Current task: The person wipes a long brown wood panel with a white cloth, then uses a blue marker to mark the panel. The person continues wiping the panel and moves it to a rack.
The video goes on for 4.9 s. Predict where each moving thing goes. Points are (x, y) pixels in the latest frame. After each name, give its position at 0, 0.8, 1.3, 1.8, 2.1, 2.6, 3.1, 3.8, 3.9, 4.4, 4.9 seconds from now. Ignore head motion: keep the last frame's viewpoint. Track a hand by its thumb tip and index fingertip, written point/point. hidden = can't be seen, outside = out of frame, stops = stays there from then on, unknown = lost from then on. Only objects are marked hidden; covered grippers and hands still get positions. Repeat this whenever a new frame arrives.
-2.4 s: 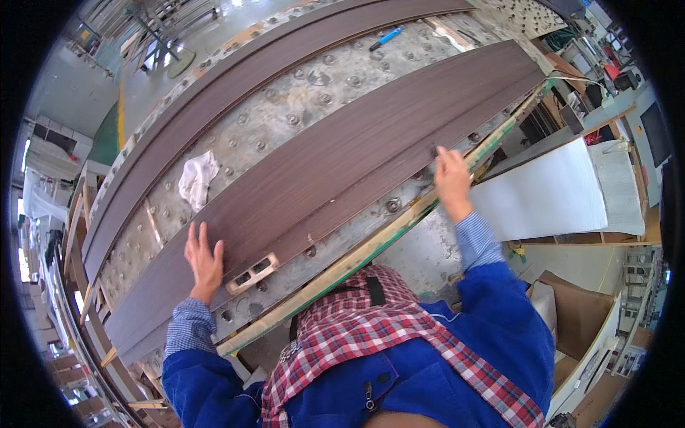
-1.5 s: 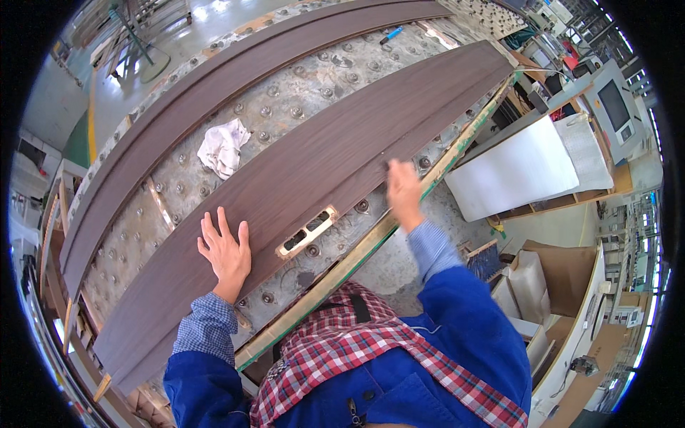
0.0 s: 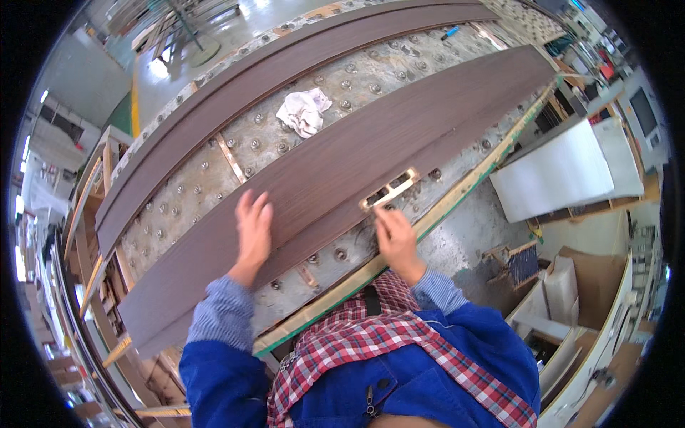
small flat metal scraper blade: (372, 211) (313, 256) (392, 202) (297, 274) (415, 186) (282, 293) (303, 279) (291, 282) (332, 255) (222, 347) (233, 338)
left hand: (267, 209)/(262, 195) (187, 285)/(171, 270) unknown
right hand: (378, 224)/(375, 210) (322, 263)/(318, 252) (395, 213)/(393, 203) (307, 284)/(301, 272) (417, 195)/(417, 188) (290, 302)/(284, 290) (304, 286)/(308, 276) (292, 291)/(294, 284) (337, 261)/(340, 251) (236, 354)/(227, 346) (241, 345)/(233, 337)

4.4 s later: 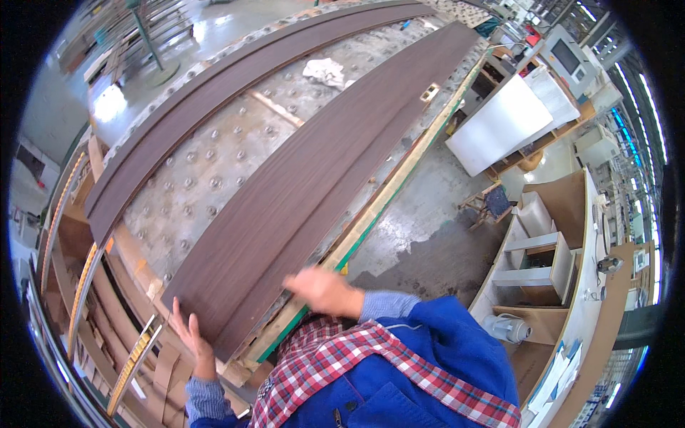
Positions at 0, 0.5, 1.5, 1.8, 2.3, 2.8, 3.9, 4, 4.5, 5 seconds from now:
small flat metal scraper blade: (285, 286) (297, 269) (241, 332) (309, 251) (284, 274) (256, 311) (398, 103) (363, 96) (317, 116) (173, 278)
left hand: (191, 314)/(176, 297) (216, 286)/(200, 269) (218, 271)/(206, 256) (227, 265)/(214, 250) (231, 263)/(216, 247) (228, 265)/(213, 250) (270, 276)/(251, 253) (309, 291)/(293, 266) (284, 343)/(286, 316) (287, 332)/(290, 311)
right hand: (304, 290)/(292, 281) (307, 276)/(299, 264) (262, 337)/(248, 330) (315, 256)/(313, 252) (290, 286)/(285, 283) (265, 320)/(256, 313) (395, 100)/(394, 98) (365, 93)/(361, 92) (321, 118)/(318, 116) (181, 281)/(178, 277)

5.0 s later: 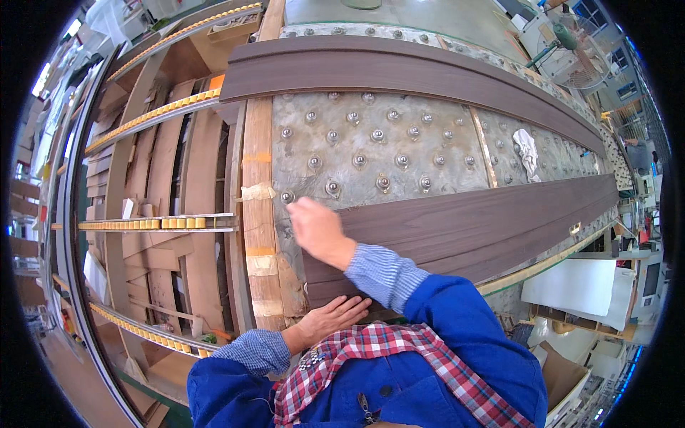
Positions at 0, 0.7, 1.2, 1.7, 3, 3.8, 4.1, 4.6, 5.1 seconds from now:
small flat metal scraper blade: (289, 205) (278, 218) (292, 216) (383, 191) (446, 185) (467, 176) (467, 182) (554, 166) (561, 169)
left hand: (345, 323)/(364, 310) (346, 324)/(364, 312) (351, 321)/(366, 310) (356, 328)/(360, 303) (405, 259)/(383, 231) (398, 263)/(381, 234) (392, 262)/(377, 233) (370, 268)/(361, 240) (466, 192)/(453, 177)
right hand: (295, 215)/(293, 209) (289, 224)/(287, 217) (295, 231)/(293, 222) (382, 205)/(384, 197) (453, 193)/(451, 191) (473, 184)/(472, 183) (470, 189)/(470, 184) (555, 171)/(554, 168) (564, 172)/(563, 170)

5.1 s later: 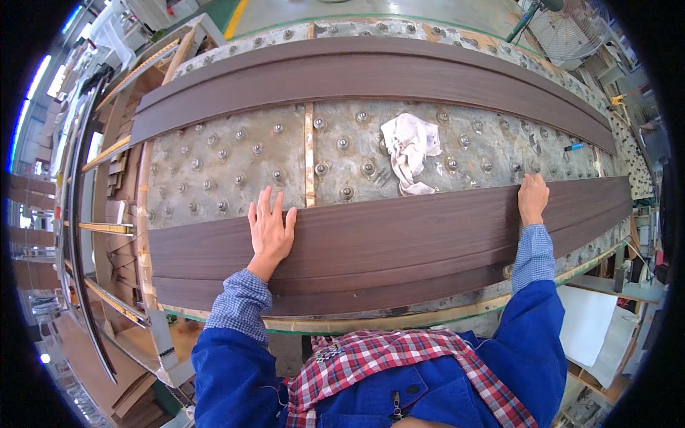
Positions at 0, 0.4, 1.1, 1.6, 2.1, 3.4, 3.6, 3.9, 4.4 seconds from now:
small flat metal scraper blade: (523, 173) (532, 181) (372, 207) (534, 177) (567, 174) (585, 171) (595, 167) (577, 173) (545, 188)
left hand: (291, 212)/(277, 194) (292, 228)/(281, 212) (288, 227)/(274, 209) (264, 228)/(251, 210) (442, 217)/(428, 188) (415, 211)/(397, 187) (463, 198)/(450, 178) (529, 189)/(519, 169) (527, 200)/(514, 174)
right hand: (527, 179)/(527, 175) (533, 188)/(532, 183) (374, 218)/(376, 215) (535, 183)/(535, 180) (568, 180)/(566, 178) (585, 175)/(585, 173) (596, 174)/(595, 172) (580, 177)/(577, 177) (548, 192)/(549, 189)

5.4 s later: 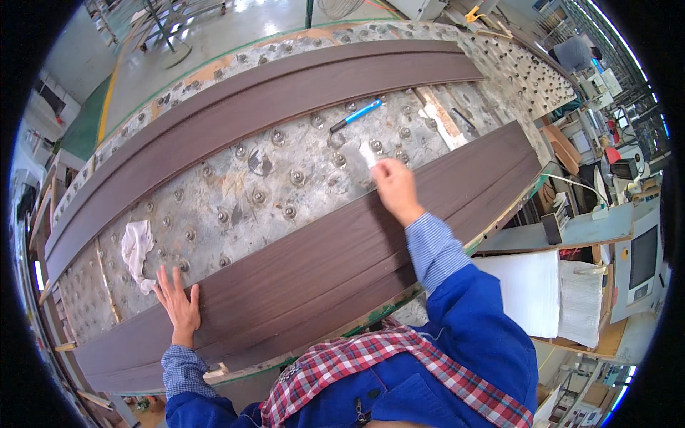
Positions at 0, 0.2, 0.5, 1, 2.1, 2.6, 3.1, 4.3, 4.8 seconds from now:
small flat metal scraper blade: (368, 155) (435, 146) (421, 167) (246, 252) (447, 158) (347, 202) (266, 254) (489, 136) (380, 182)
left hand: (194, 286)/(174, 267) (190, 288)/(170, 272) (249, 261)/(222, 242) (234, 260)/(207, 245) (274, 248)/(243, 232) (276, 251)/(244, 234) (267, 252)/(238, 234) (343, 204)/(324, 186) (349, 198)/(323, 181)
right hand: (381, 166)/(382, 165) (440, 152)/(440, 150) (426, 172)/(425, 172) (251, 259)/(254, 259) (448, 162)/(447, 164) (352, 208)/(352, 205) (277, 260)/(276, 253) (491, 138)/(490, 137) (397, 181)/(395, 181)

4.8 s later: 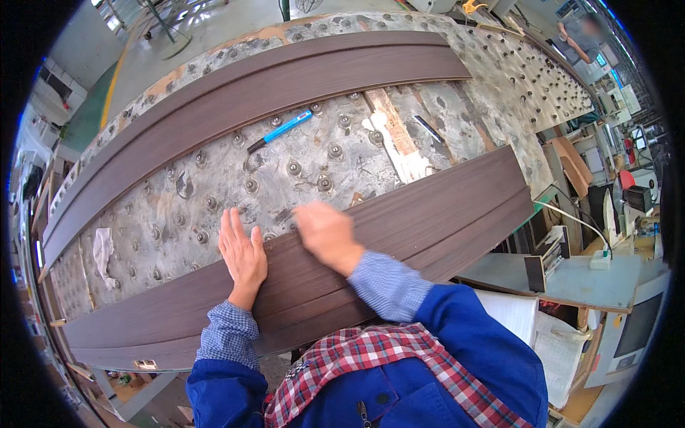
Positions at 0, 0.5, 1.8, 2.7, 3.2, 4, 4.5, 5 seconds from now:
small flat metal scraper blade: (291, 213) (366, 194) (397, 172) (459, 157) (471, 156) (508, 141) (498, 142) (347, 143)
left hand: (257, 228)/(234, 209) (261, 229)/(238, 210) (339, 201)/(316, 179) (343, 201)/(316, 179) (337, 203)/(310, 182) (328, 202)/(302, 184) (354, 186)/(337, 167) (203, 259)/(197, 245)
right hand: (312, 212)/(311, 211) (372, 199)/(372, 195) (413, 179)/(414, 176) (462, 164)/(461, 163) (474, 158)/(474, 159) (509, 146)/(508, 147) (498, 146)/(497, 143) (356, 143)/(358, 134)

